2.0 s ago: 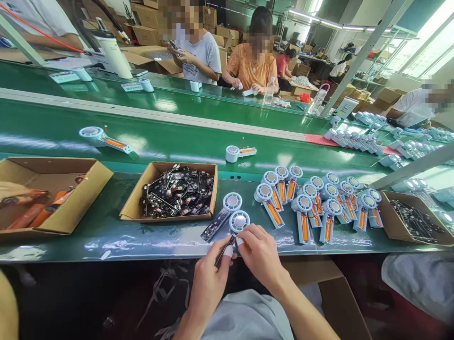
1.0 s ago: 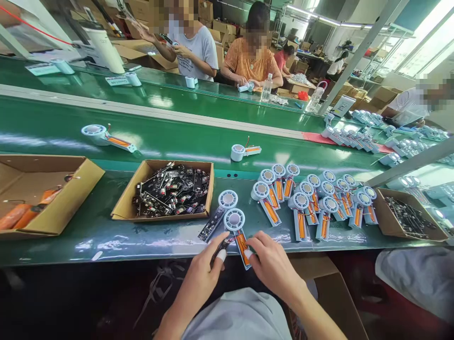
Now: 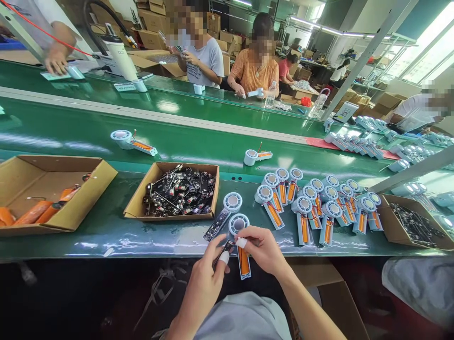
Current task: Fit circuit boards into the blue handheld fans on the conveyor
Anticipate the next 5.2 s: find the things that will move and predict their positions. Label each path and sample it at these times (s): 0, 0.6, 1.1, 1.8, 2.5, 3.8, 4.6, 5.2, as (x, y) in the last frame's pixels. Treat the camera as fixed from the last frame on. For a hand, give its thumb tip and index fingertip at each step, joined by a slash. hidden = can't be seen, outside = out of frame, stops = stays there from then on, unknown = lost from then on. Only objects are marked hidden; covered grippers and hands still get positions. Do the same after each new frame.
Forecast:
blue handheld fan: (241, 242) (243, 241) (243, 240) (243, 239) (247, 240) (244, 236) (246, 230) (244, 222)
black circuit board: (227, 247) (223, 252) (228, 248) (228, 248) (252, 255) (257, 251) (260, 243) (251, 242)
left hand: (222, 254)/(227, 236) (226, 253)/(229, 246) (226, 258)/(236, 245) (229, 250)/(239, 240) (250, 249)/(251, 234) (246, 232)/(251, 232) (249, 230)/(249, 224) (248, 227)/(239, 214)
right hand: (236, 239)/(232, 243) (240, 243)/(234, 246) (242, 244)/(235, 246) (242, 239)/(234, 240) (250, 259)/(251, 254) (248, 251)/(259, 271) (256, 248)/(254, 229) (255, 246)/(250, 218)

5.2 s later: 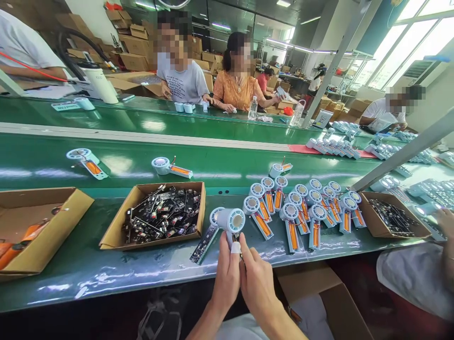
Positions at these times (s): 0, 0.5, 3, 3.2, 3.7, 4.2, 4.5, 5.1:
blue handheld fan: (234, 236) (246, 228) (271, 160) stops
black circuit board: (240, 256) (250, 239) hidden hidden hidden hidden hidden hidden
blue handheld fan: (87, 161) (87, 161) (29, 140) (31, 134) (221, 242) (218, 246) (217, 242) (220, 245)
blue handheld fan: (170, 168) (170, 168) (130, 155) (146, 149) (249, 239) (246, 228) stops
black circuit board: hidden hidden hidden hidden hidden (143, 199) (191, 195) (198, 250)
left hand: (235, 241)/(227, 229) (229, 239)/(239, 247) unknown
right hand: (245, 259)/(238, 232) (253, 256)/(251, 227) (116, 170)/(124, 166) (141, 159)/(150, 157) (238, 258)/(235, 256) (243, 251)/(231, 245) (225, 242)/(219, 246) (223, 253)/(212, 254)

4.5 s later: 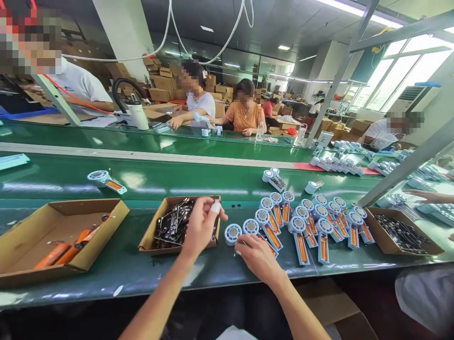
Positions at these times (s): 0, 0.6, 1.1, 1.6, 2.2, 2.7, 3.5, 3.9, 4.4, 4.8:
blue handheld fan: (238, 242) (237, 256) (237, 258) (237, 258) (236, 256) (234, 249) stops
black circuit board: (215, 204) (215, 256) (225, 258) (225, 262) (225, 263) (224, 266) (219, 257) (218, 259) (220, 265) (218, 264)
left hand: (219, 204)/(215, 205) (224, 249)/(225, 245) (228, 259)/(229, 271) (219, 270)/(229, 268) (218, 268)/(227, 273) (218, 274)/(227, 263) (226, 257)/(229, 266) (223, 260)/(224, 254) (220, 268)/(223, 255) (221, 262)/(227, 256)
right hand: (239, 249)/(233, 253) (237, 260)/(227, 260) (236, 258)/(231, 261) (234, 262)/(231, 267) (236, 258)/(227, 263) (248, 254)/(238, 248) (232, 256)/(223, 258) (234, 253)/(226, 256) (230, 254)/(229, 263) (232, 252)/(223, 256)

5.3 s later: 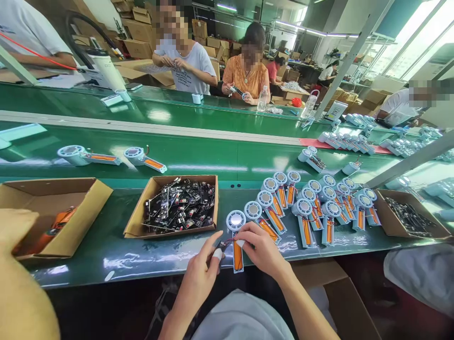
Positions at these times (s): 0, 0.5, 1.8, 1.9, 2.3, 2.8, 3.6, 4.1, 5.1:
black circuit board: (221, 247) (220, 248) (219, 252) (231, 248) (256, 268) (254, 242) (248, 262) (249, 260) (238, 257)
left hand: (218, 250)/(223, 233) (216, 255)/(232, 244) (224, 252)/(233, 245) (225, 255)/(237, 244) (247, 246)/(245, 244) (236, 240)/(232, 234) (238, 250)/(235, 236) (234, 243)/(232, 236) (231, 237)/(231, 229)
right hand: (244, 240)/(233, 240) (235, 239)/(229, 240) (233, 242)/(225, 243) (234, 243)/(230, 242) (244, 249)/(242, 249) (250, 245)/(250, 230) (244, 248)/(249, 268) (247, 261)/(243, 242) (230, 277)/(237, 232)

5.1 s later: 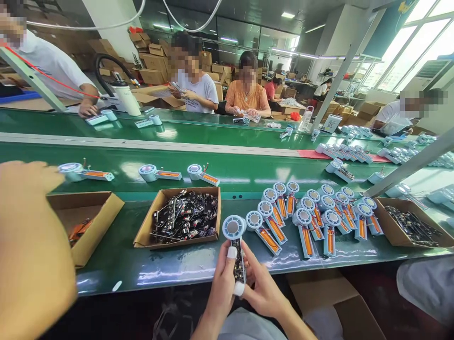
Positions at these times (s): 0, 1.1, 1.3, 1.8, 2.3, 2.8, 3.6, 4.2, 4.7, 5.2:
blue handheld fan: (236, 247) (230, 234) stops
blue handheld fan: (261, 230) (263, 235) (262, 241) (262, 243) (259, 250) (259, 254) stops
black circuit board: (238, 263) (236, 245) stops
black circuit board: hidden (201, 193) (198, 198) (229, 258) (248, 259) (236, 258) (240, 257) (240, 253) (244, 251) (244, 256)
left hand: (233, 246)/(233, 240) (202, 196)/(201, 199) (207, 205)/(202, 206) (239, 259)/(235, 256) (254, 258)/(255, 253) (250, 254)/(250, 260) (253, 251)/(249, 262) (253, 247)/(249, 258) (251, 254)/(249, 256) (252, 253)/(254, 257)
right hand: (232, 287)/(238, 242) (270, 246)/(262, 234) (271, 253)/(263, 248) (263, 250)/(254, 245) (271, 247)/(261, 240) (260, 259)/(245, 254) (258, 260)/(247, 253) (261, 258)/(251, 255) (262, 257)/(251, 256) (262, 258)/(253, 258)

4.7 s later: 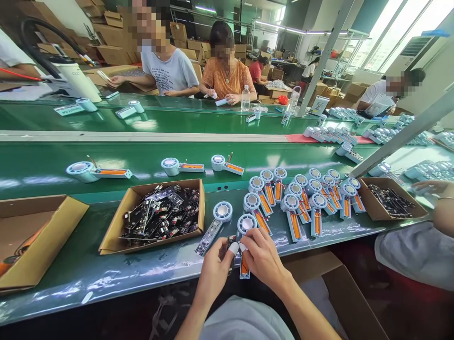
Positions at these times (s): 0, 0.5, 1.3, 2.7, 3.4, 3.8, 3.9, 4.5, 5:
left hand: (237, 245)/(236, 247) (238, 243)/(241, 247) (239, 244)/(241, 246) (242, 239)/(239, 248) (235, 248)/(237, 261) (232, 252)/(235, 262) (232, 251)/(233, 262) (234, 247)/(234, 261) (229, 248)/(235, 251)
right hand: (249, 246)/(238, 246) (250, 247)/(239, 248) (248, 244)/(240, 244) (247, 243)/(240, 245) (246, 242)/(240, 246) (246, 240)/(238, 241) (246, 240)/(237, 238) (243, 244)/(235, 243) (251, 249)/(243, 234)

